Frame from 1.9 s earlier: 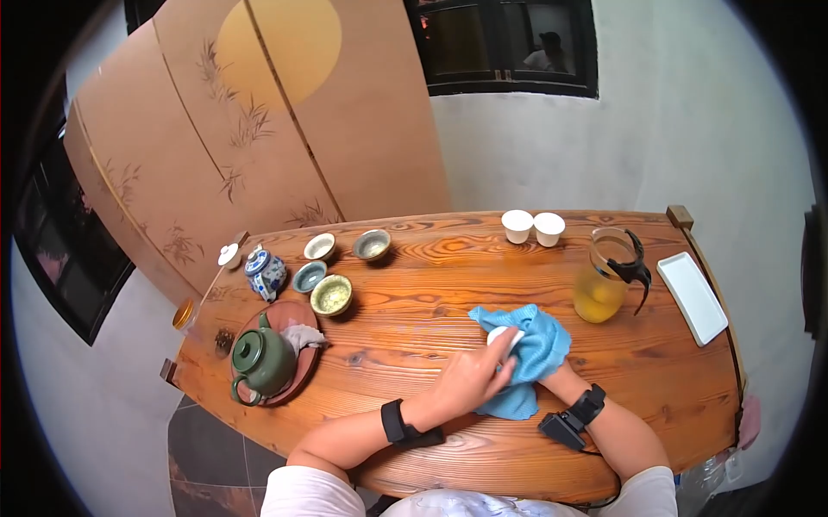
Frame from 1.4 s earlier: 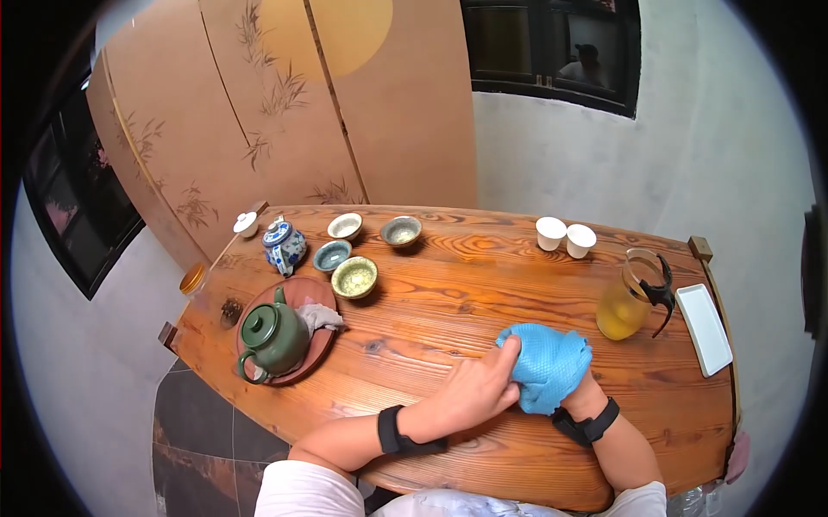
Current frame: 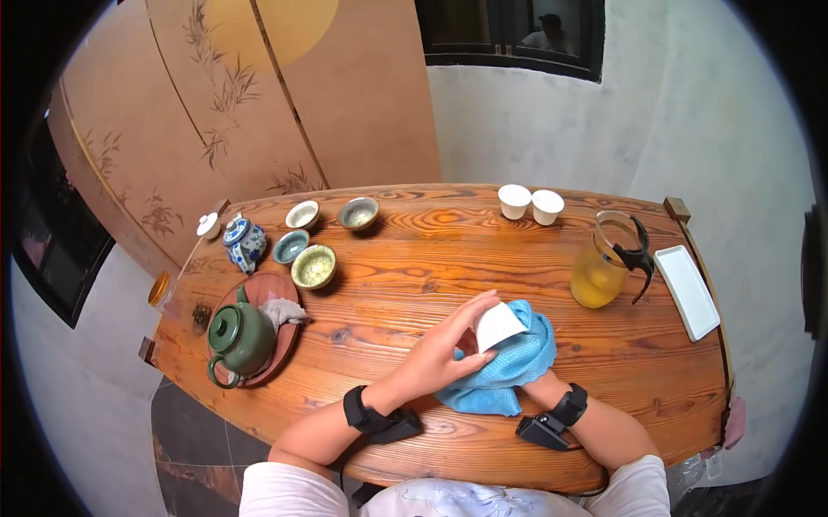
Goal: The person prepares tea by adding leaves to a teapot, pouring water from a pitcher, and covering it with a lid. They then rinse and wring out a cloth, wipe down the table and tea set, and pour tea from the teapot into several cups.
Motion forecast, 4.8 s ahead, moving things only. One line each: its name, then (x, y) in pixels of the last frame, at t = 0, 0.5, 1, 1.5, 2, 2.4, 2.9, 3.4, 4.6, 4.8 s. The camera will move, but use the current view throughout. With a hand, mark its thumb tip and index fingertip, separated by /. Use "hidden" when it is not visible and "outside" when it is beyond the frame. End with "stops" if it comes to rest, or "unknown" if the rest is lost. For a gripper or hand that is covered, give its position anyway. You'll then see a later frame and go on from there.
blue cloth: (515, 366) (497, 365) (499, 355) (503, 340) (506, 344) (501, 351) (497, 349) (503, 348) (530, 352) (534, 347)
white teacup: (497, 327) (477, 319) (369, 244) stops
white teacup: (514, 200) (514, 200) (514, 200) (514, 200) (514, 200) (512, 200) (532, 165) hidden (489, 345) (502, 335)
left hand: (491, 360)/(498, 299) (458, 335)/(467, 303) (355, 245)/(353, 242) (349, 244)/(349, 243) (385, 208)/(372, 204) (521, 209)/(496, 175) (540, 183)/(525, 149) (606, 213)/(651, 199) (487, 335)/(489, 324) (495, 351)/(491, 318)
right hand: (481, 353)/(487, 324) (472, 350)/(474, 335) (490, 339)/(479, 332) (492, 335)/(487, 319) (512, 319)/(496, 310) (496, 337)/(489, 318) (502, 353)/(490, 338) (493, 346)/(475, 334) (497, 346)/(489, 339) (489, 343)/(493, 329)

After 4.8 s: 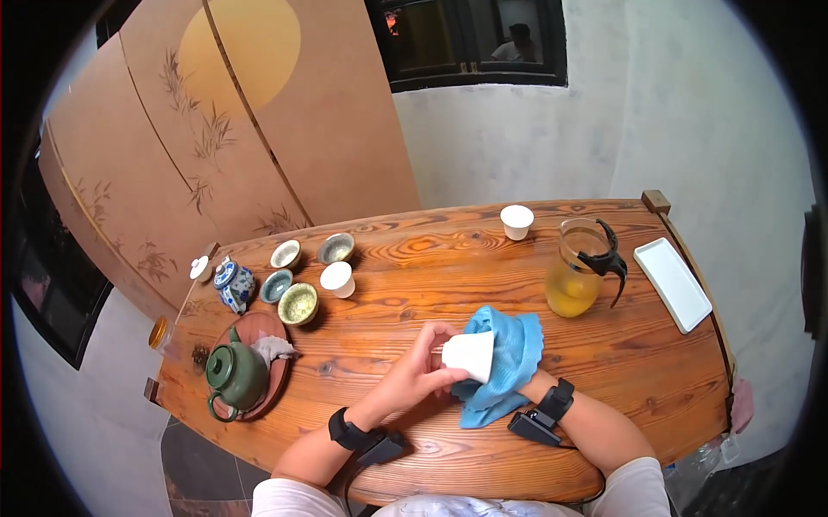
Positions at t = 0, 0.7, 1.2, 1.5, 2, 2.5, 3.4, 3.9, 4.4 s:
blue cloth: (508, 363) (503, 373) (492, 378) (487, 375) (486, 373) (486, 369) (477, 369) (470, 366) (507, 356)
white teacup: (470, 355) (468, 360) (451, 386) (398, 349) (320, 327) stops
white teacup: (517, 221) (517, 221) (517, 221) (517, 221) (517, 221) (517, 221) (524, 180) hidden hidden
left hand: (464, 371)/(458, 339) (464, 387)/(465, 350) (453, 399)/(475, 346) (401, 369)/(395, 324) (333, 340)/(312, 313) (409, 304)/(392, 257) (534, 202)/(523, 162) (566, 228)/(612, 210) (476, 341)/(496, 294)
right hand: (463, 363)/(465, 349) (465, 371)/(463, 358) (457, 380)/(457, 366) (460, 372)/(465, 361) (461, 360)/(464, 355) (462, 363)/(462, 345) (476, 347)/(476, 337) (472, 345)/(468, 335) (496, 331)/(479, 325)

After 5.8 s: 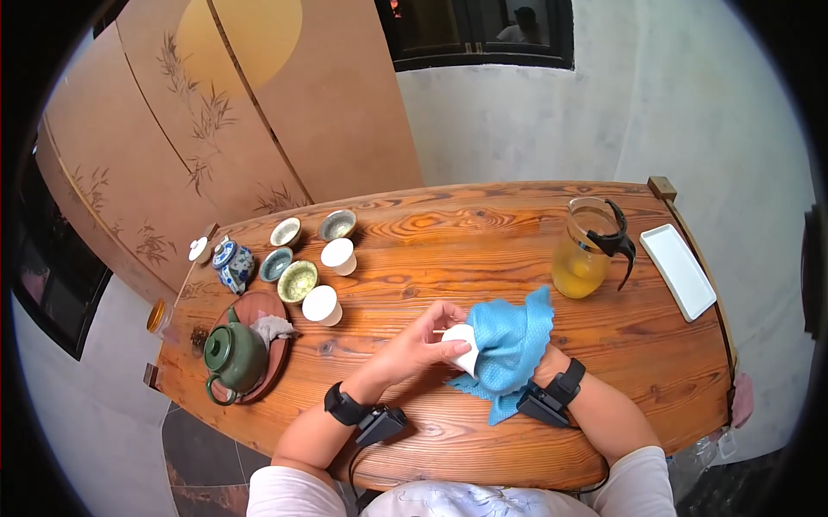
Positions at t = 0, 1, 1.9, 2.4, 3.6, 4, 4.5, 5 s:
blue cloth: (508, 348) (481, 250) (508, 218) (414, 229) (419, 252) (447, 389) (492, 395) (488, 389)
white teacup: (461, 346) (336, 390) (319, 406) (311, 393) (323, 393) (337, 383) (452, 238) (513, 208)
left hand: (469, 348)/(469, 319) (347, 417)/(341, 366) (323, 435)/(319, 390) (320, 423)/(309, 376) (325, 421)/(320, 372) (343, 409)/(331, 385) (459, 254)/(450, 246) (520, 223)/(510, 217)
right hand: (470, 357)/(468, 342) (472, 225)/(479, 219) (471, 219)/(505, 205) (377, 256)/(382, 236) (410, 271)/(405, 251) (448, 377)/(435, 376) (492, 384)/(467, 380) (488, 384)/(465, 380)

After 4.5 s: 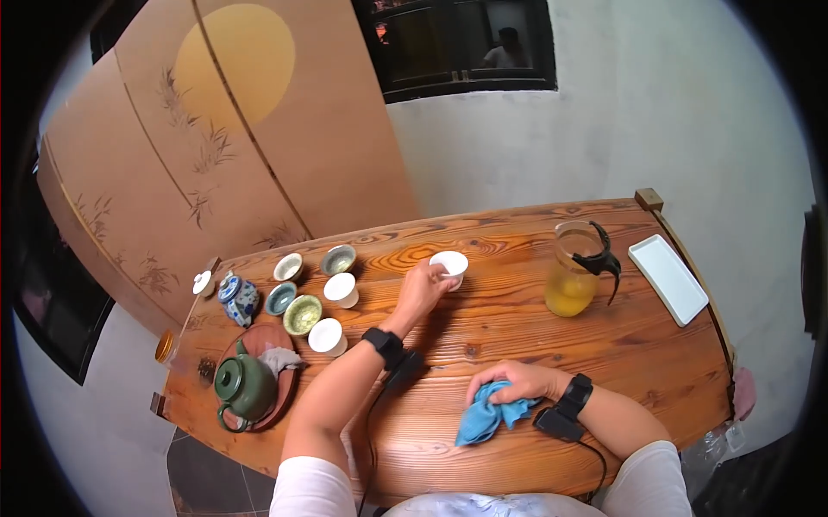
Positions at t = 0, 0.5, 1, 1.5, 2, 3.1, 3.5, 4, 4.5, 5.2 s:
white teacup: (342, 290) (342, 290) (342, 290) (342, 290) (342, 290) (423, 279) (472, 277) (462, 283) stops
white teacup: (327, 337) (327, 337) (327, 337) (327, 337) (327, 337) (327, 337) (327, 337) (335, 337) (385, 324) (425, 307)
white teacup: (448, 269) (504, 236) stops
left hand: (455, 283)/(446, 276) (511, 250)/(502, 244) (385, 245)/(377, 235) (358, 245)/(358, 248) (351, 252)/(348, 251) (426, 285)/(421, 279) (474, 293)/(465, 282) (348, 354)/(345, 313) (386, 338)/(386, 307) (342, 274)/(336, 260)

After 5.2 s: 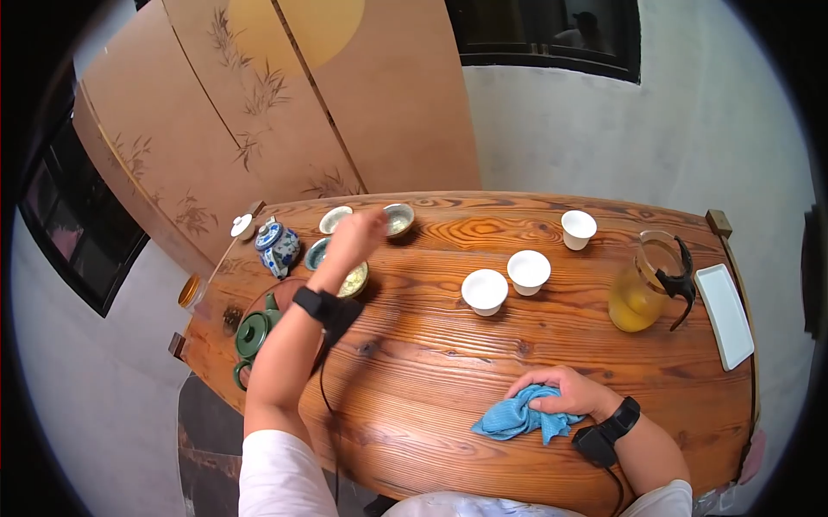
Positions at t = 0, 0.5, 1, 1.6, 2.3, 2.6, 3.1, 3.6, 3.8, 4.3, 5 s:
gray ceramic tea bowl: (397, 220) (404, 216) (452, 223) stops
cream ceramic tea bowl: (334, 218) (334, 218) (334, 218) (332, 223) (414, 213) (403, 219) stops
teal ceramic tea bowl: (317, 253) (317, 253) (317, 253) (317, 253) (317, 253) (317, 253) (331, 246) (362, 216) stops
yellow-green ceramic tea bowl: (353, 278) (353, 278) (353, 278) (353, 278) (353, 278) (353, 278) (353, 278) (353, 278) (353, 278) (352, 273) (325, 228)
left hand: (397, 238)/(392, 221) (402, 239)/(397, 232) (433, 222)/(423, 215) (357, 211)/(356, 213) (414, 224)/(406, 216) (327, 226)/(313, 224) (312, 247)/(312, 249) (346, 221)/(345, 225) (343, 221)/(340, 228) (354, 303)/(350, 252) (335, 247)/(316, 215)

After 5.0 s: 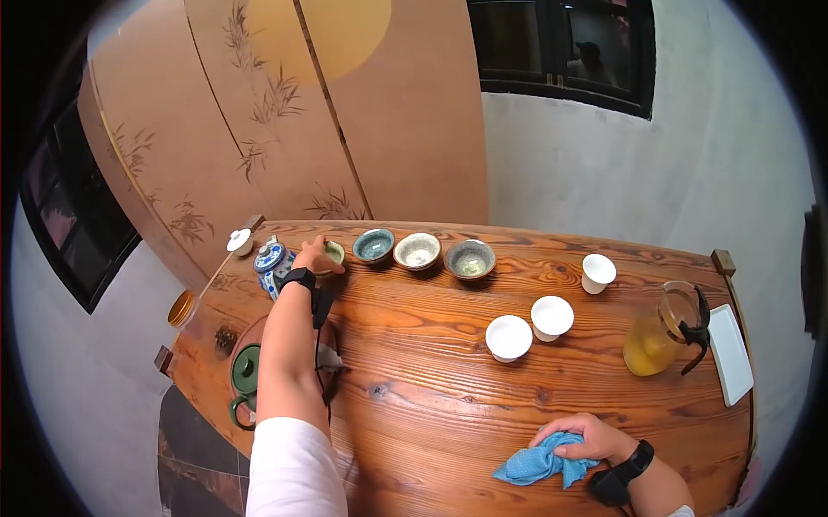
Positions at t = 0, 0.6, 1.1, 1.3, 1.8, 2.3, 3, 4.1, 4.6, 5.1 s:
white teacup: (551, 318) (551, 318) (551, 318) (551, 318) (551, 318) (551, 318) (551, 318) (532, 260) (514, 255) (533, 258)
gray ceramic tea bowl: (470, 261) (470, 261) (470, 261) (470, 261) (470, 261) (470, 261) (471, 250) (498, 255) stops
left hand: (342, 275)/(322, 239) (348, 263)/(334, 227) (368, 272)/(371, 260) (367, 268)/(367, 261) (393, 269)/(395, 252) (418, 265)/(413, 263) (467, 270)/(465, 270) (523, 279)/(539, 244) (506, 274)/(514, 238) (523, 364)/(547, 305)

